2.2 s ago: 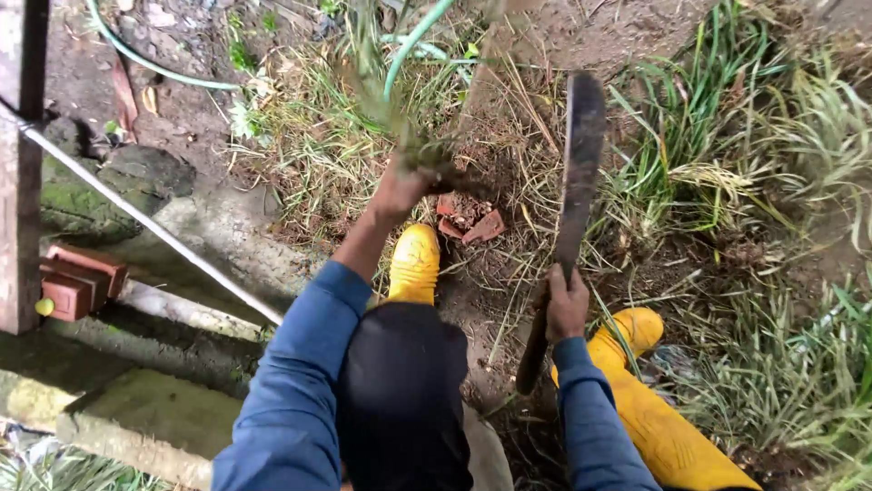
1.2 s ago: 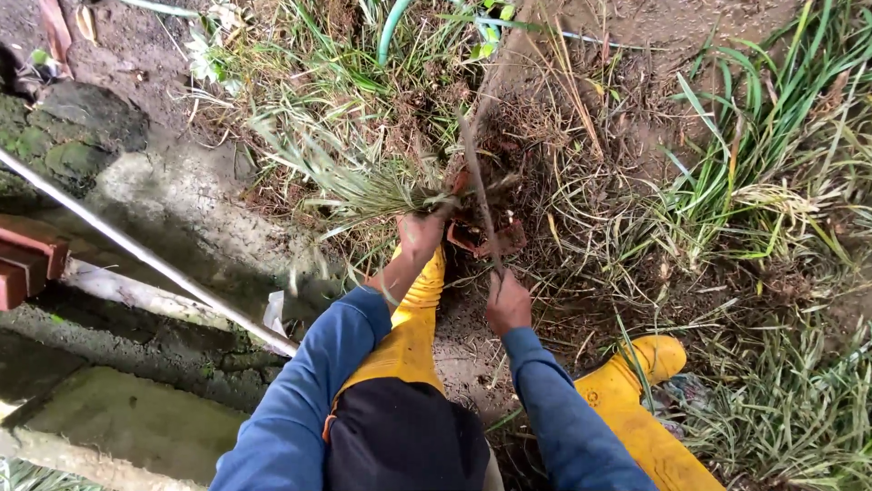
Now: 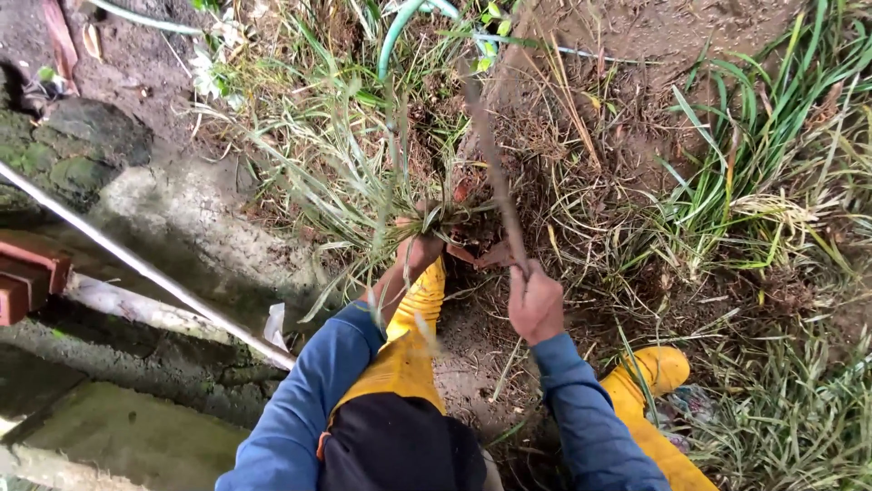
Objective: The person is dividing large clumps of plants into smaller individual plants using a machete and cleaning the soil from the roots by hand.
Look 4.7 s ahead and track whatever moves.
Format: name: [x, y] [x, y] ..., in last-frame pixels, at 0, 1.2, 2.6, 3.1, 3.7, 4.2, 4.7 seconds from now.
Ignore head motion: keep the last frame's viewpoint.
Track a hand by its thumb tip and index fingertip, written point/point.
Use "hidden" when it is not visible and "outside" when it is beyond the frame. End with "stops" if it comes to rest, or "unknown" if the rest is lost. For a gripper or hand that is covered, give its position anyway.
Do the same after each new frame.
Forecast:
machete: [514, 229] [504, 295] stops
long-leaved striped grass clump: [388, 211] [405, 231] outside outside outside outside outside
left hand: [448, 222]/[443, 210] [517, 318]/[502, 240] outside outside outside outside outside
right hand: [516, 270]/[513, 279] [576, 314]/[566, 294] outside outside outside outside outside

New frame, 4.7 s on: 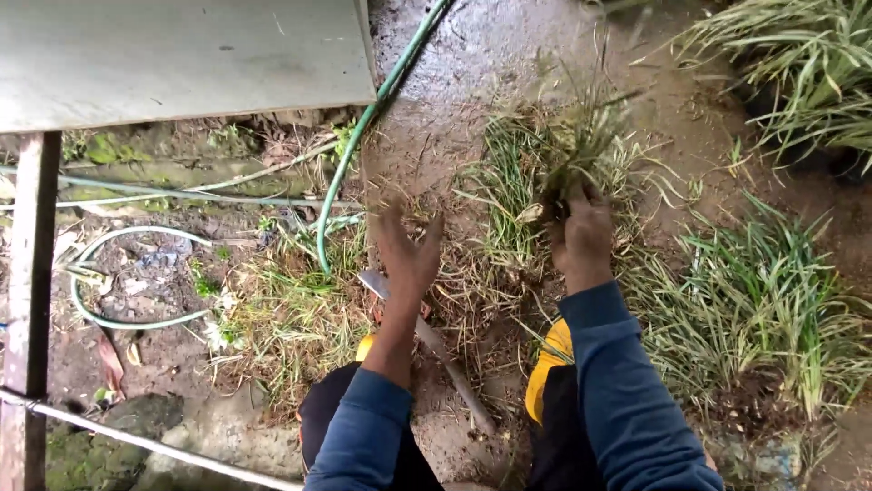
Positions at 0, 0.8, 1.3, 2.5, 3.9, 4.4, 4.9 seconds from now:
long-leaved striped grass clump: [575, 157] [480, 188] [551, 172] [499, 196] [420, 209] [423, 218] [451, 222]
left hand: [442, 217]/[401, 197] [447, 220]/[447, 221] [492, 253]/[483, 265] [473, 226]/[479, 247] [469, 209]/[461, 221] [464, 243]/[465, 231] [472, 271]/[479, 271]
right hand: [573, 174]/[566, 172] [473, 214]/[468, 230] [546, 185]/[539, 186] [499, 206]/[487, 207] [450, 250]/[445, 224] [515, 205]/[512, 204] [513, 200]/[518, 192]

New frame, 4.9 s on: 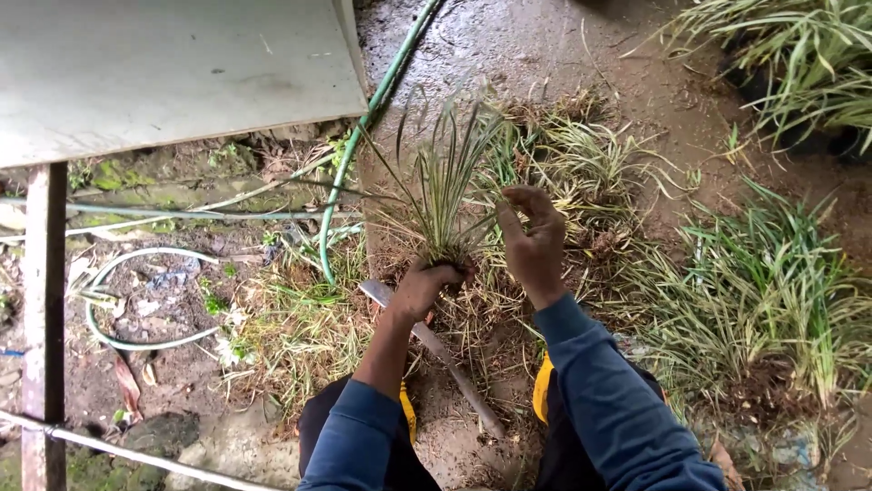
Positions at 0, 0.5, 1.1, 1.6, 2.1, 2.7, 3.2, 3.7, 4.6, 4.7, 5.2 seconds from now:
long-leaved striped grass clump: [440, 229] [450, 227] [435, 221] [463, 217] [465, 207] [422, 273] [692, 290] outside hidden hidden hidden
left hand: [464, 277]/[472, 276] [474, 269]/[470, 257] [461, 245]/[484, 244] [477, 294]/[483, 273] [477, 244]/[464, 251] [393, 230]/[391, 243] [364, 223]/[363, 225] [446, 241]/[451, 233] [508, 275]/[503, 268] [513, 278]/[504, 271] [504, 303]/[504, 298]
right hand: [499, 205]/[502, 197] [521, 189]/[522, 183] [463, 242]/[456, 231] [447, 251]/[451, 245] [449, 237]/[454, 244] [451, 298]/[450, 289] [753, 326]/[751, 323] outside [703, 367]/[718, 357] [662, 348]/[673, 336] [599, 268]/[595, 241]

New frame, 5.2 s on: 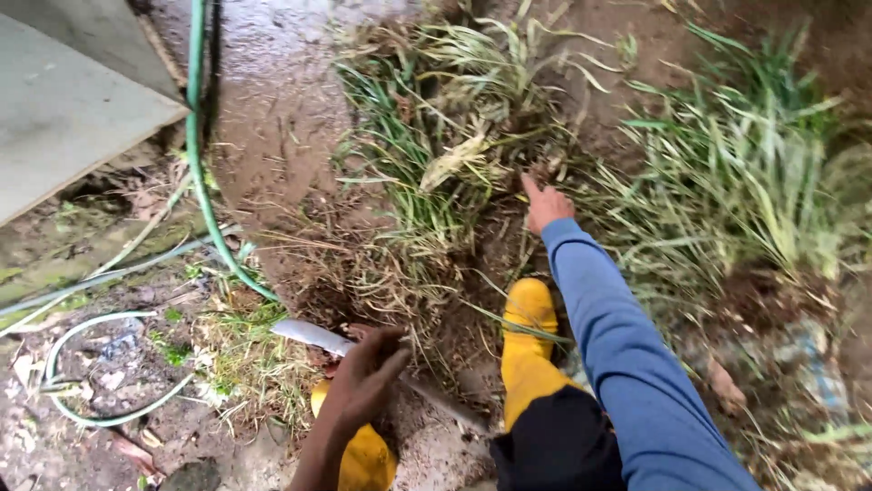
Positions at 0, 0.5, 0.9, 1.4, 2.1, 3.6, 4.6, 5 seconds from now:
small curly-leaved striped grass clump: [542, 150] [536, 176] [470, 164] [238, 323] [214, 333] [399, 203] [246, 336] [248, 308]
left hand: [406, 354]/[411, 335] [372, 377]/[378, 352] [350, 384]/[364, 352] [179, 390]/[206, 376] [199, 378]/[208, 384] [267, 354]/[274, 376] [235, 332]/[239, 318] [216, 340]/[257, 303]
right hand: [539, 211]/[527, 177] [526, 214]/[537, 201] [493, 223]/[490, 211] [303, 362]/[290, 317] [255, 356]/[268, 333] [346, 200]/[373, 212] [286, 386]/[256, 342] [273, 362]/[265, 318]

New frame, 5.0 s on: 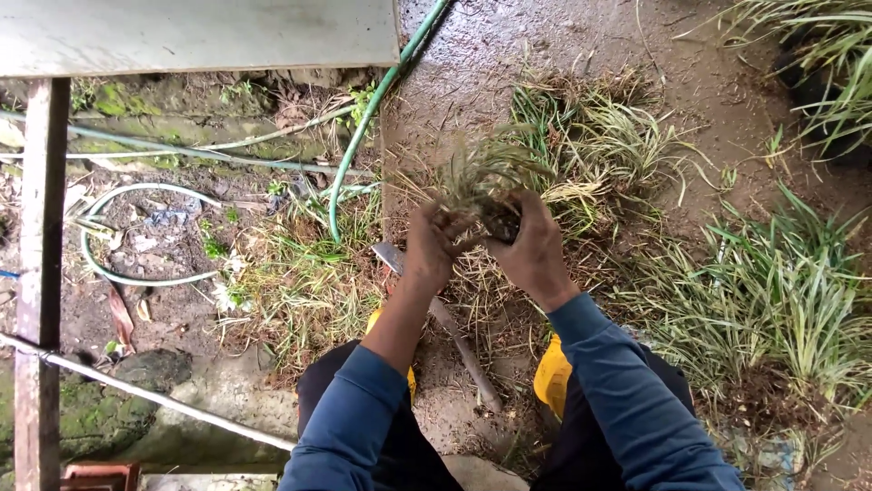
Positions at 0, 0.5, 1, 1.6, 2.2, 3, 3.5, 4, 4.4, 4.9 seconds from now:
small curly-leaved striped grass clump: [480, 191] [482, 191] [514, 200] [448, 197] [466, 197] [494, 197] [474, 203] [492, 216] [488, 214] [494, 205]
left hand: [442, 202]/[455, 199] [484, 221]/[471, 212] [511, 241]/[493, 223] [465, 210]/[445, 200] [485, 229]/[466, 217] [496, 230]/[482, 215] [482, 234]/[465, 207] [482, 246]/[480, 215] [481, 246]/[475, 217] [479, 240]/[471, 213]
right hand: [479, 232]/[506, 197] [489, 211]/[490, 192] [500, 212]/[511, 221] [521, 218]/[532, 234] [492, 217]/[490, 216] [508, 199]/[500, 210] [577, 168]/[579, 158] [520, 186]/[519, 194] [529, 185]/[524, 195] [521, 191]/[513, 196]

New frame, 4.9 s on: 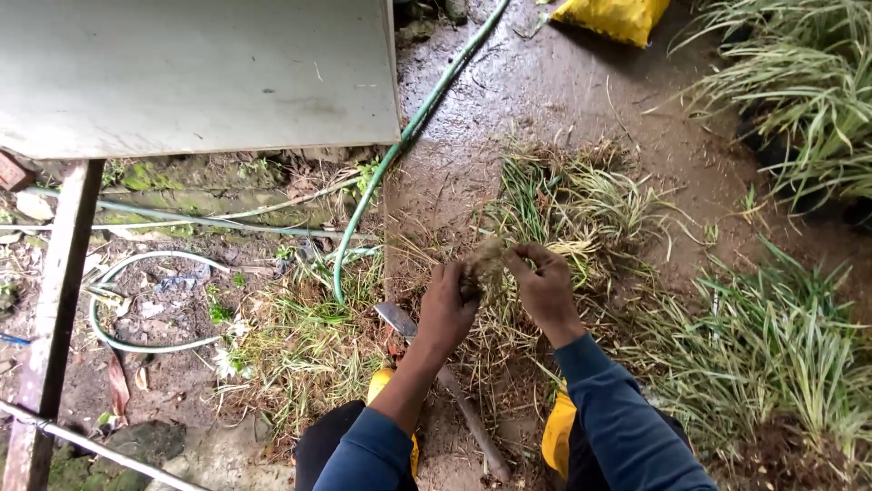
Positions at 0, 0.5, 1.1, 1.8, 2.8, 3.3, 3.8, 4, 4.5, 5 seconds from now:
machete: [450, 382] [450, 382] [450, 382] [450, 382] [453, 379] [477, 339] [448, 334] [440, 348] [444, 322] [445, 364]
small curly-leaved striped grass clump: [485, 263] [469, 252] [445, 268] [427, 277] [350, 346] [369, 377] [371, 371] [382, 377] stops
left hand: [474, 296]/[465, 272] [448, 255]/[452, 259] [476, 281]/[476, 277] [422, 254]/[432, 263] [371, 324]/[368, 334] [388, 367]/[390, 366] [398, 359]/[394, 354] [387, 391]/[392, 379] [403, 358]/[402, 363] [404, 353]/[399, 367]
right hand: [508, 250]/[502, 254] [483, 295]/[477, 291] [457, 288]/[466, 270] [479, 311]/[471, 281] [444, 387]/[454, 378] [465, 354]/[465, 359] [438, 353]/[439, 372] [436, 362]/[444, 368] [438, 341]/[439, 362] [442, 370]/[449, 387]

